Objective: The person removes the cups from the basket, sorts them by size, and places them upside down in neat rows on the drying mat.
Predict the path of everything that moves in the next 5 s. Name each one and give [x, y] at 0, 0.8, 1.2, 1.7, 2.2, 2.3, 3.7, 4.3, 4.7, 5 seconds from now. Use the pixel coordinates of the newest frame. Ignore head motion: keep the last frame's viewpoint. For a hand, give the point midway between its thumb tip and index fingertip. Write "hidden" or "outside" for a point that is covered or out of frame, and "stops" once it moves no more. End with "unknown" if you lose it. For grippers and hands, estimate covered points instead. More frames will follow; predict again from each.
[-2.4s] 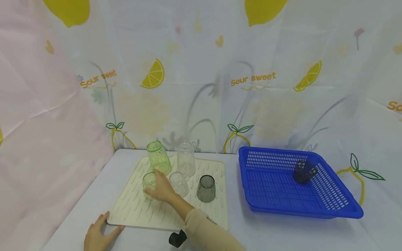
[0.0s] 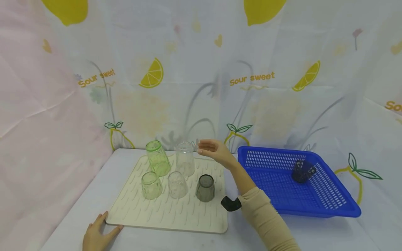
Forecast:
amber glass cup: [303, 172] [303, 172] [303, 172] [303, 172] [303, 172] [303, 172] [303, 172] [300, 172] [299, 172] [297, 166]
right hand: [196, 147] [227, 143] [240, 143] [259, 146] [276, 149] [278, 150] [310, 165] [304, 166] [301, 167] [299, 162]

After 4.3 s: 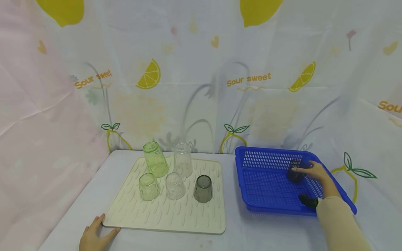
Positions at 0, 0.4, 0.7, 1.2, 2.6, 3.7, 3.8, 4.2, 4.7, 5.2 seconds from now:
amber glass cup: [297, 172] [296, 171] [294, 166] [292, 157] [278, 155] [248, 166] [245, 168] [231, 174] [222, 179] [219, 185]
left hand: [106, 224] [106, 224] [106, 224] [107, 217] [149, 181] [195, 176] [198, 176] [208, 177] [216, 179] [219, 181]
right hand: [300, 165] [298, 167] [296, 161] [294, 151] [280, 150] [248, 162] [245, 164] [231, 169] [221, 174] [218, 179]

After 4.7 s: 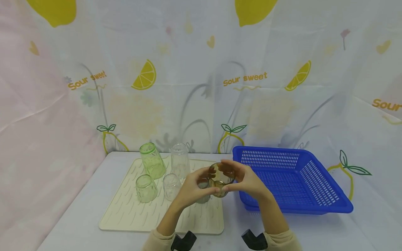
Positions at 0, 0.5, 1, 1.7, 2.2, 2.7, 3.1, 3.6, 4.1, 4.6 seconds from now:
amber glass cup: [220, 179] [217, 185] [217, 183] [218, 181] [226, 183] [227, 186] [226, 189] [227, 188] [224, 185] [220, 185]
left hand: [214, 179] [217, 181] [217, 179] [214, 177] [213, 183] [218, 192] [222, 200] [216, 200] [184, 209] [141, 214]
right hand: [219, 174] [216, 179] [212, 191] [213, 193] [228, 184] [229, 179] [224, 182] [223, 181] [222, 178] [217, 178]

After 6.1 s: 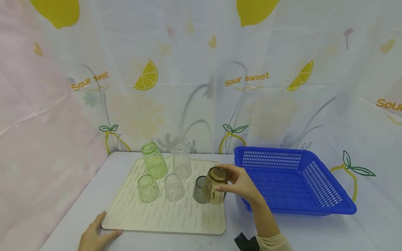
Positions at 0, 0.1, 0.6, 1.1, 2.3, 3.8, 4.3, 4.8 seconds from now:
amber glass cup: [215, 185] [214, 185] [204, 184] [193, 185] [163, 187] [125, 197] [121, 200] [122, 204]
right hand: [211, 178] [210, 177] [199, 176] [188, 179] [156, 181] [118, 191] [114, 195] [114, 200]

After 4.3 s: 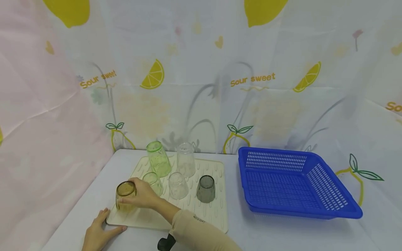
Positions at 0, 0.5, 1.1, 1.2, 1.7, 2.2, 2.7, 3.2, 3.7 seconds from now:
amber glass cup: [126, 197] [127, 201] [126, 194] [125, 193] [126, 189] [128, 186] [127, 186] [127, 186] hidden
right hand: [120, 192] [120, 196] [118, 189] [118, 188] [119, 184] [123, 179] stops

